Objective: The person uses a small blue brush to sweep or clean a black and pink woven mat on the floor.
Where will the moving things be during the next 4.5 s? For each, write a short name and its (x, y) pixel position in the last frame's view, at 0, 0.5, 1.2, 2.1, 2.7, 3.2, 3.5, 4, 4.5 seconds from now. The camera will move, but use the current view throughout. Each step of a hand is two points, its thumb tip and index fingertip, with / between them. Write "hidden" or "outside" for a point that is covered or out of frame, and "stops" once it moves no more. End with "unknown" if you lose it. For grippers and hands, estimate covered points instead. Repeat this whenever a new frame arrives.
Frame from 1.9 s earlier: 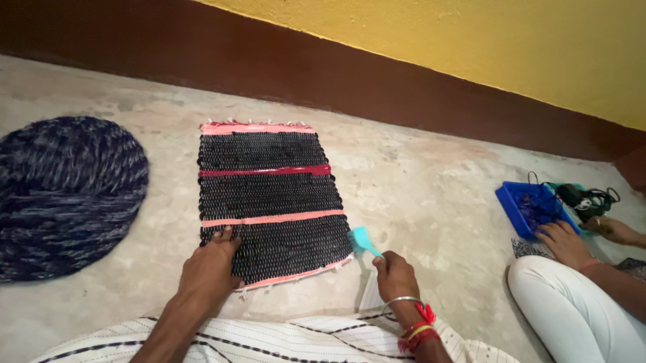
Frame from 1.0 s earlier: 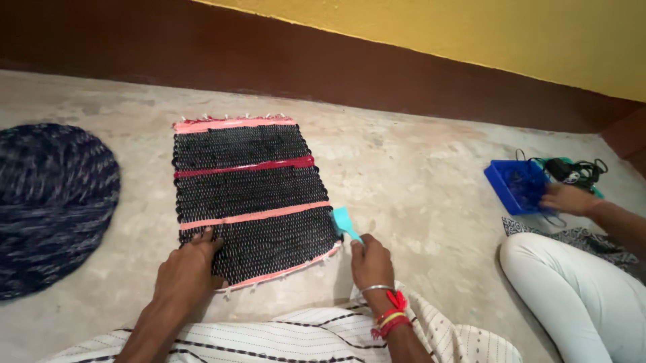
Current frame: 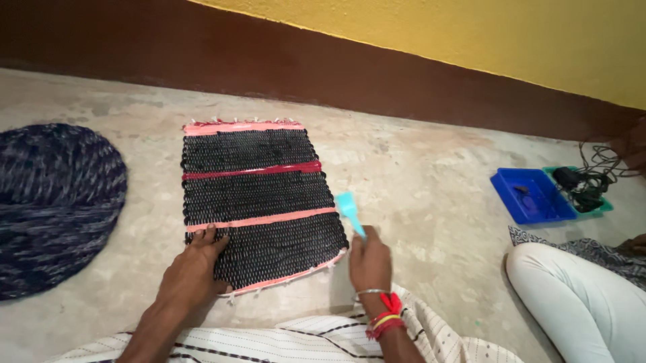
small turquoise brush: (351, 214) (305, 223) (260, 242) (260, 237) (339, 210) (282, 229) (338, 218) (273, 228) (334, 211)
right hand: (357, 233)/(358, 229) (323, 238)/(321, 234) (287, 257)/(282, 247) (284, 252)/(280, 244) (347, 228)/(345, 223) (305, 239)/(303, 233) (351, 233)/(350, 230) (293, 244)/(288, 237) (342, 229)/(342, 223)

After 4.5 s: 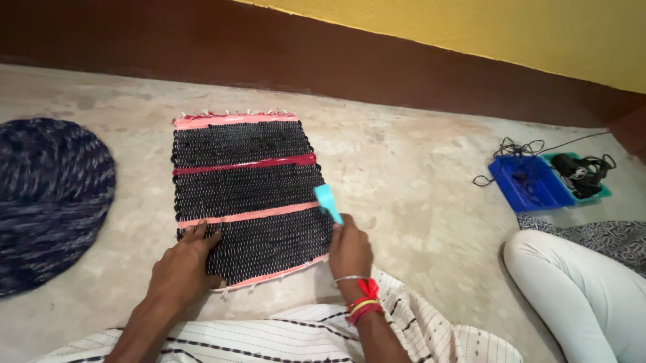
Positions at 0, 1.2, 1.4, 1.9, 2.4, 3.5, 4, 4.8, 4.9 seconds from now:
small turquoise brush: (329, 204) (251, 223) (280, 210) (299, 200) (311, 197) (335, 196) (264, 204) (250, 210) (263, 205)
right hand: (338, 222)/(338, 215) (277, 240)/(271, 232) (303, 224)/(301, 218) (312, 222)/(313, 215) (327, 213)/(327, 212) (347, 212)/(348, 212) (284, 221)/(284, 215) (277, 227)/(273, 217) (287, 220)/(286, 212)

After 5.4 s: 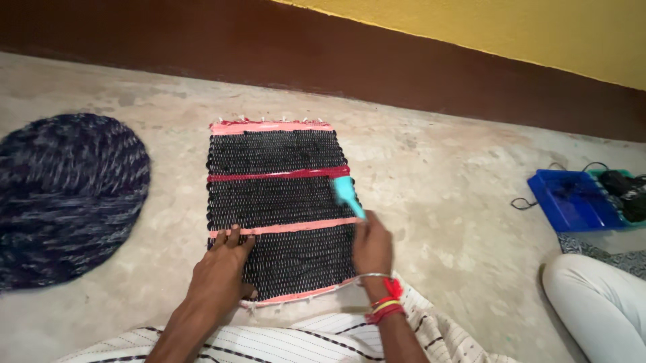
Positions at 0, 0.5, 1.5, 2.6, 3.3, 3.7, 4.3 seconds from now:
small turquoise brush: (349, 198) (306, 206) (338, 201) (367, 203) (352, 198) (276, 225) (338, 203)
right hand: (361, 219)/(360, 212) (327, 223)/(327, 215) (356, 219)/(356, 215) (374, 222)/(377, 218) (367, 218)/(369, 216) (301, 244)/(302, 235) (344, 225)/(347, 220)

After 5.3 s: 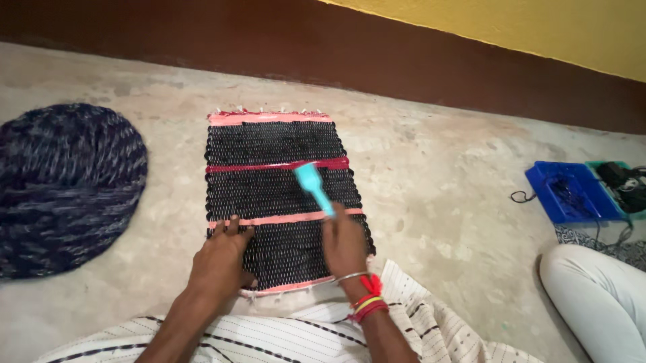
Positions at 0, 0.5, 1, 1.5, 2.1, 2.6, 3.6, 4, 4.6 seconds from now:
small turquoise brush: (315, 188) (338, 188) (286, 187) (325, 173) (292, 182) (359, 169) (358, 181) (278, 198) (363, 196)
right hand: (327, 215)/(330, 203) (354, 210)/(352, 203) (306, 211)/(307, 203) (345, 190)/(345, 185) (311, 204)/(308, 196) (371, 190)/(369, 185) (371, 201)/(371, 199) (299, 223)/(298, 214) (373, 214)/(374, 212)

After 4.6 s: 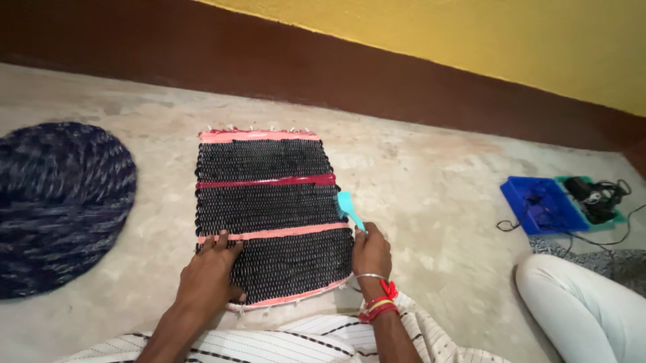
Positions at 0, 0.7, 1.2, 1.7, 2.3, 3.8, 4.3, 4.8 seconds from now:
small turquoise brush: (350, 211) (324, 214) (283, 231) (330, 222) (267, 244) (352, 228) (314, 240) (329, 234)
right hand: (361, 228)/(361, 226) (343, 233)/(343, 227) (306, 257)/(304, 251) (346, 241)/(348, 238) (292, 263)/(289, 262) (359, 248)/(362, 246) (331, 257)/(334, 256) (344, 259)/(346, 259)

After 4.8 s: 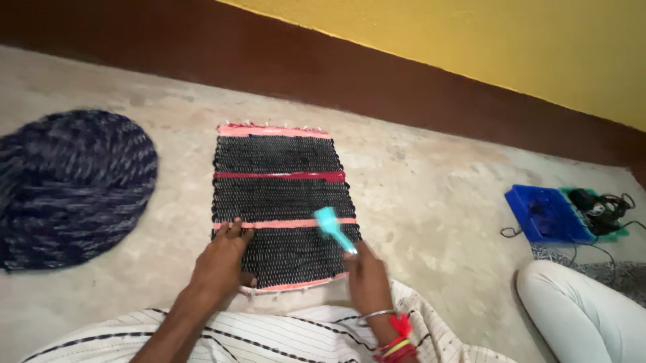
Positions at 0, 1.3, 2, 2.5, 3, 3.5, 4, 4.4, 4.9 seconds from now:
small turquoise brush: (335, 230) (295, 251) (311, 250) (352, 252) (284, 276) (340, 266) (304, 270) (337, 270) (341, 255)
right hand: (349, 254)/(350, 255) (317, 272)/(321, 267) (327, 278)/(331, 270) (370, 271)/(375, 273) (305, 304)/(310, 290) (363, 288)/(367, 288) (329, 296)/(331, 281) (361, 292)/(365, 291) (357, 286)/(358, 282)

